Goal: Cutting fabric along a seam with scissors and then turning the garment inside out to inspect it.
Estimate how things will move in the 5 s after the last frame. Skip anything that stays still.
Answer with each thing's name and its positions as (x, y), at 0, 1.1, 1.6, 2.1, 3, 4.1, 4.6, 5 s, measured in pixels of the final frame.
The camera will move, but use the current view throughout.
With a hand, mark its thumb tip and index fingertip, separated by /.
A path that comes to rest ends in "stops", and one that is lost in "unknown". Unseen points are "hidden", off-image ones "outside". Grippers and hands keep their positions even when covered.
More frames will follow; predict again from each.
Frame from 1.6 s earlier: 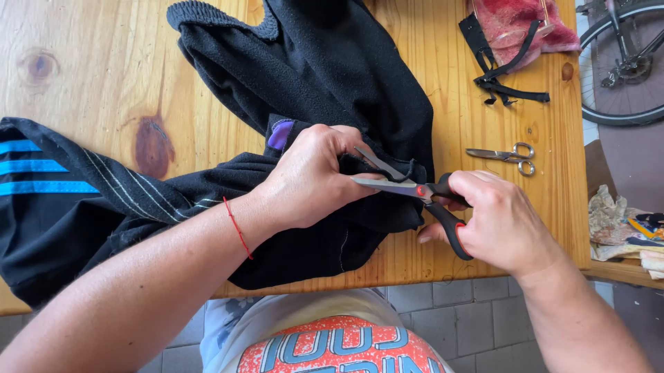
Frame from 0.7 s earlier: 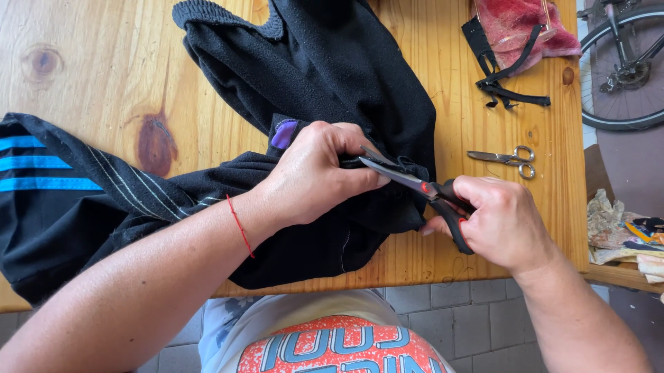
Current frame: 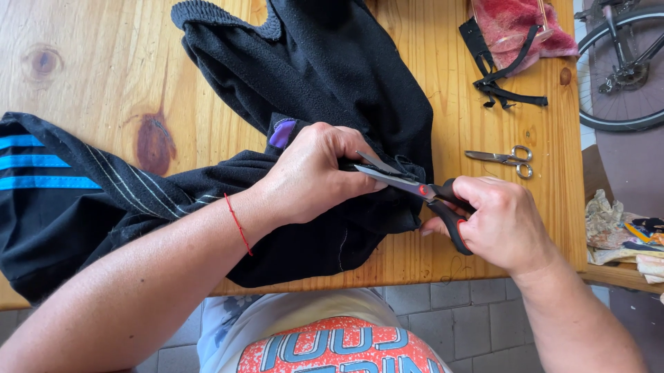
black fleece garment with stripes: (328, 112) (312, 159) (301, 152) (302, 149) (316, 124) (350, 157) (329, 93) (332, 94)
large black and red scissors: (425, 192) (440, 189) (442, 189) (452, 188) (445, 194) stops
left hand: (382, 182)/(383, 177) (254, 161)/(271, 163) (190, 193)/(177, 164) (171, 195)/(193, 180) (323, 188)/(311, 187) (374, 188)/(359, 158) (369, 143)/(381, 146) (393, 171)/(383, 158)
right hand: (423, 229)/(464, 216) (431, 231)/(456, 208) (434, 231)/(460, 213) (439, 230)/(481, 219) (435, 235)/(465, 214) (438, 237)/(474, 223) (437, 236)/(485, 228) (436, 233)/(483, 225)

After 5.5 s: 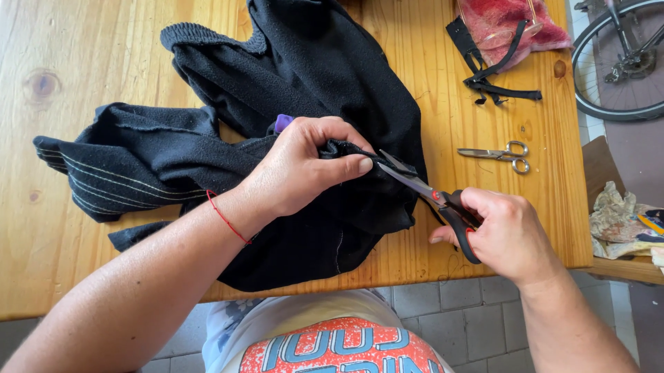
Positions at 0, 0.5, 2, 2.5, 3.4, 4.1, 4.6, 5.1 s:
large black and red scissors: (437, 196) (430, 196) (420, 190) (424, 190) (424, 187) (422, 189) (410, 184) (405, 185)
left hand: (372, 162)/(372, 158) (368, 169)/(370, 162) (365, 175)/(367, 172) (368, 175)/(370, 169) (368, 177)/(354, 177) (369, 180)/(362, 179) (371, 184)/(358, 183) (375, 191)/(363, 186)
right hand: (430, 237)/(474, 226) (425, 242)/(471, 221) (420, 236)/(464, 212) (424, 225)/(465, 215) (426, 229)/(470, 214) (424, 227)/(470, 214) (421, 216)/(451, 200) (415, 221)/(441, 200)

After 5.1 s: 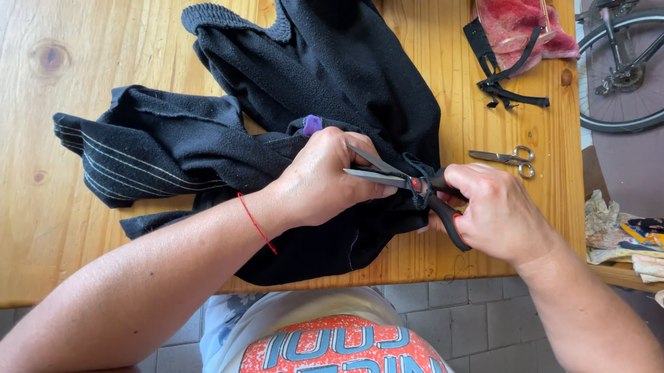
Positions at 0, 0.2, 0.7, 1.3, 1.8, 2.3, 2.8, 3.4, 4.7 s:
black fleece garment with stripes: (330, 114) (332, 108) (340, 127) (335, 132) (342, 123) (356, 134) (337, 111) (337, 98) (331, 112)
large black and red scissors: (417, 184) (432, 185) (442, 190) (440, 191) (446, 191) (442, 194) (435, 199) (432, 196) (425, 193)
left hand: (394, 189)/(381, 184) (393, 190)/(400, 162) (318, 171)/(306, 166) (283, 165)/(266, 174) (373, 146)/(363, 129) (396, 174)/(378, 146) (394, 189)/(399, 174) (391, 176)/(392, 170) (394, 186)/(386, 186)
right hand: (425, 220)/(454, 201) (430, 224)/(470, 208) (438, 236)/(480, 221) (437, 234)/(478, 220) (441, 238)/(486, 222) (436, 240)/(474, 224) (427, 243)/(473, 225) (425, 240)/(467, 224) (418, 244)/(466, 216)

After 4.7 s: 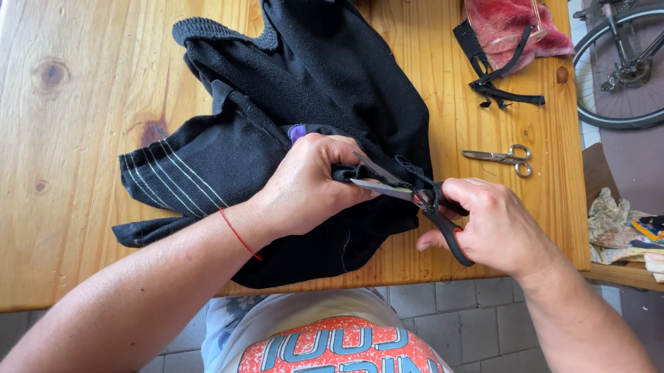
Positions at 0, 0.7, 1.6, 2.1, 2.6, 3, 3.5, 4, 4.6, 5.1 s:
left hand: (385, 190)/(377, 190) (382, 197)/(378, 193) (381, 195)/(371, 193) (373, 184)/(370, 178) (376, 187)/(367, 185) (374, 182)/(373, 175) (374, 182)/(367, 182) (367, 179)/(356, 170) (375, 185)/(360, 178) (380, 191)/(368, 185)
right hand: (414, 247)/(461, 218) (411, 243)/(455, 212) (412, 238)/(457, 213) (420, 235)/(469, 217) (414, 236)/(465, 215) (421, 229)/(468, 217) (413, 232)/(460, 213) (420, 233)/(468, 215) (420, 227)/(468, 216) (411, 232)/(460, 208)

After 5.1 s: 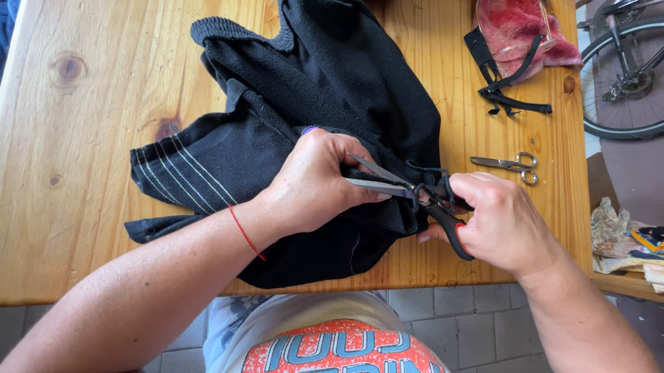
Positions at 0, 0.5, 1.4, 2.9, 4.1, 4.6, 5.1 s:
black fleece garment with stripes: (332, 119) (347, 124) (335, 151) (337, 120) (334, 118) stops
large black and red scissors: (421, 195) (442, 202) (449, 203) (426, 200) (427, 197) (425, 196) (433, 195)
left hand: (391, 193)/(380, 187) (346, 168)/(346, 172) (370, 179)/(361, 164) (386, 187)/(382, 187) (376, 186)/(386, 179) (383, 188)/(379, 191) (379, 182)/(382, 178)
right hand: (418, 235)/(468, 213) (437, 237)/(488, 228) (442, 239)/(489, 232) (421, 251)/(467, 221) (425, 234)/(471, 222) (425, 225)/(473, 219) (434, 227)/(481, 219)

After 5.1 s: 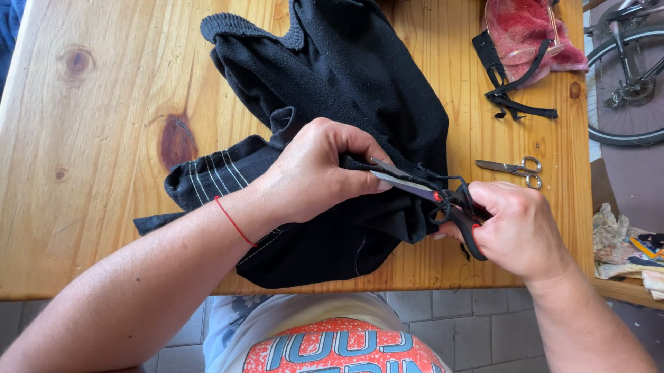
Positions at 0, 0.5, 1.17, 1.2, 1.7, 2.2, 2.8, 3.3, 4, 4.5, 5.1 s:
black fleece garment with stripes: (342, 114) (342, 116) (342, 116) (341, 116) (342, 114) (342, 115) (351, 121) (359, 120) (355, 115) (351, 111) (350, 119)
large black and red scissors: (438, 197) (426, 194) (424, 193) (424, 193) (437, 198) (433, 198) (450, 202) (452, 201) (446, 203) (442, 203) (436, 201)
left hand: (387, 183)/(390, 178) (384, 194)/(386, 183) (391, 193)/(389, 187) (392, 193)/(390, 186) (382, 186)/(379, 181) (384, 196)/(377, 182) (325, 142)/(345, 143) (363, 169)/(369, 150) (373, 173)/(371, 170) (375, 177)/(385, 166) (386, 185)/(391, 176)
right hand: (438, 228)/(486, 222) (423, 231)/(470, 214) (422, 234)/(470, 215) (422, 232)/(469, 215) (435, 238)/(486, 223) (431, 238)/(472, 224) (443, 240)/(489, 231) (445, 240)/(499, 231) (439, 240)/(485, 230) (434, 242)/(488, 231) (429, 239)/(473, 228)

